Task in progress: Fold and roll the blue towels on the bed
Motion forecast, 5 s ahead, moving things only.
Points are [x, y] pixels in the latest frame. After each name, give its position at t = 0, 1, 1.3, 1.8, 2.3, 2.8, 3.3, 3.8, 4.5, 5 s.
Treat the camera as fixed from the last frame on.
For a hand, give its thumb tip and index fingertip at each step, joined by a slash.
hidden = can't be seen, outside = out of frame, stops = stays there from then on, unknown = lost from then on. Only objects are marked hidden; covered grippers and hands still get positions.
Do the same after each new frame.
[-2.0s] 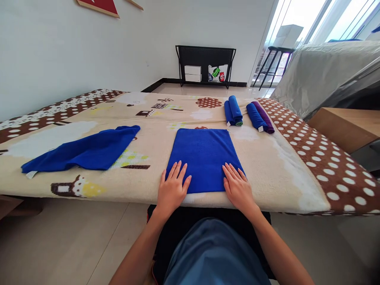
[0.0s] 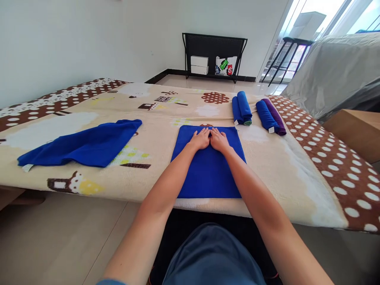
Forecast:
left hand: [208, 137]/[208, 130] [209, 138]/[207, 132] [205, 133]/[204, 128] [189, 133]/[186, 127] [207, 161]/[209, 151] [172, 199]/[183, 189] [161, 200]/[172, 193] [160, 196]/[163, 195] [164, 189]/[166, 188] [175, 188]/[171, 190]
right hand: [214, 136]/[212, 130] [211, 139]/[210, 132] [213, 134]/[212, 129] [229, 134]/[230, 130] [211, 158]/[208, 149] [253, 203]/[240, 194] [256, 199]/[247, 192] [257, 192]/[254, 193] [254, 188]/[252, 184] [257, 196]/[251, 187]

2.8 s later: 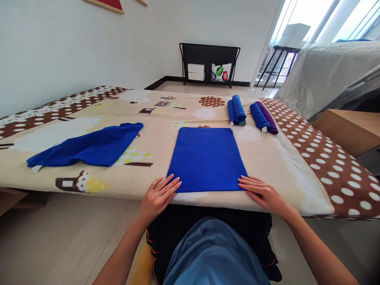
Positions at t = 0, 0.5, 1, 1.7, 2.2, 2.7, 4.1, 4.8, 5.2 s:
left hand: [174, 193]/[184, 183] [164, 194]/[174, 187] [162, 189]/[166, 189] [167, 184]/[168, 182] [177, 183]/[173, 184] [213, 194]/[225, 184] [169, 191]/[179, 182] [164, 187]/[172, 182] [165, 184]/[169, 179]
right hand: [248, 193]/[236, 186] [251, 191]/[243, 185] [251, 184]/[249, 185] [249, 181]/[247, 177] [252, 188]/[246, 180] [253, 189]/[246, 180] [245, 192]/[238, 180] [251, 185]/[245, 182] [251, 183]/[247, 181]

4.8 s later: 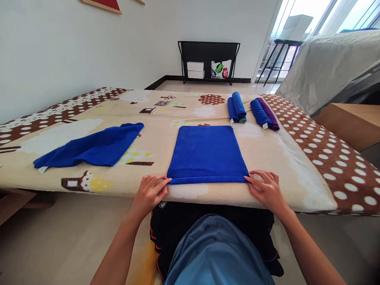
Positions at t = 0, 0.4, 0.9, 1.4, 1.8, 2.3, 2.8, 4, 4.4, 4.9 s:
left hand: [165, 186]/[172, 180] [165, 182]/[169, 178] [163, 186]/[164, 184] [168, 183]/[168, 182] [191, 183]/[200, 178] [199, 182]/[199, 182] [183, 179]/[188, 173] [188, 177]/[189, 165] [193, 172]/[194, 162] [173, 175]/[176, 167]
right hand: [251, 182]/[245, 179] [251, 180]/[247, 178] [255, 179]/[251, 179] [251, 176]/[253, 177] [235, 183]/[227, 178] [223, 181]/[224, 181] [233, 179]/[225, 174] [232, 175]/[230, 166] [219, 174]/[217, 163] [245, 173]/[241, 165]

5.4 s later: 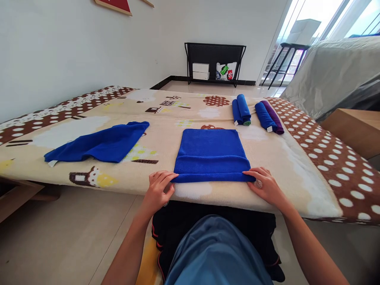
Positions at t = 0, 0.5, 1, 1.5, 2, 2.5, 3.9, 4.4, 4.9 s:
left hand: [172, 183]/[179, 176] [176, 181]/[179, 180] [176, 176]/[179, 174] [173, 179]/[180, 175] [172, 179]/[176, 177] [205, 178]/[212, 173] [210, 169]/[210, 160] [175, 173]/[181, 165] [173, 175]/[182, 170]
right hand: [249, 181]/[243, 174] [251, 178]/[251, 178] [250, 175]/[247, 172] [252, 179]/[245, 175] [251, 177]/[247, 176] [223, 177]/[214, 173] [223, 167]/[221, 160] [252, 174]/[243, 167] [249, 173]/[243, 168]

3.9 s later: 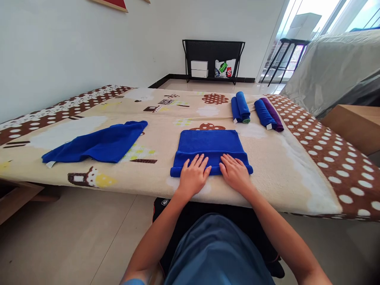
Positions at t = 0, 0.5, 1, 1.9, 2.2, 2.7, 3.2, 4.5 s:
left hand: [209, 168]/[209, 158] [174, 173]/[180, 165] [172, 174]/[181, 169] [210, 176]/[214, 166] [189, 169]/[189, 162] [208, 166]/[207, 159] [207, 167]/[208, 161] [177, 173]/[186, 166]
right hand: [222, 165]/[220, 158] [251, 172]/[242, 165] [249, 171]/[242, 166] [221, 175]/[214, 166] [238, 166]/[237, 159] [222, 163]/[221, 158] [223, 164]/[219, 160] [247, 169]/[241, 165]

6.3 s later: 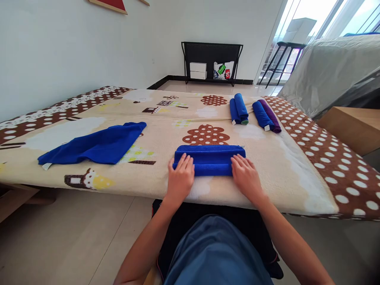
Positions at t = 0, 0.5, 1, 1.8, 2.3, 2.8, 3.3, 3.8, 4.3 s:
left hand: [194, 167]/[196, 160] [184, 161]/[185, 157] [181, 176]/[190, 166] [195, 167]/[201, 162] [184, 159]/[184, 156] [194, 156]/[193, 152] [177, 171]/[186, 161] [175, 169]/[183, 161] [205, 169]/[209, 157]
right hand: [232, 166]/[229, 160] [236, 160]/[236, 155] [247, 175]/[239, 166] [230, 165]/[225, 158] [233, 158]/[233, 156] [229, 154]/[228, 151] [242, 168]/[236, 158] [243, 166]/[238, 163] [218, 170]/[213, 156]

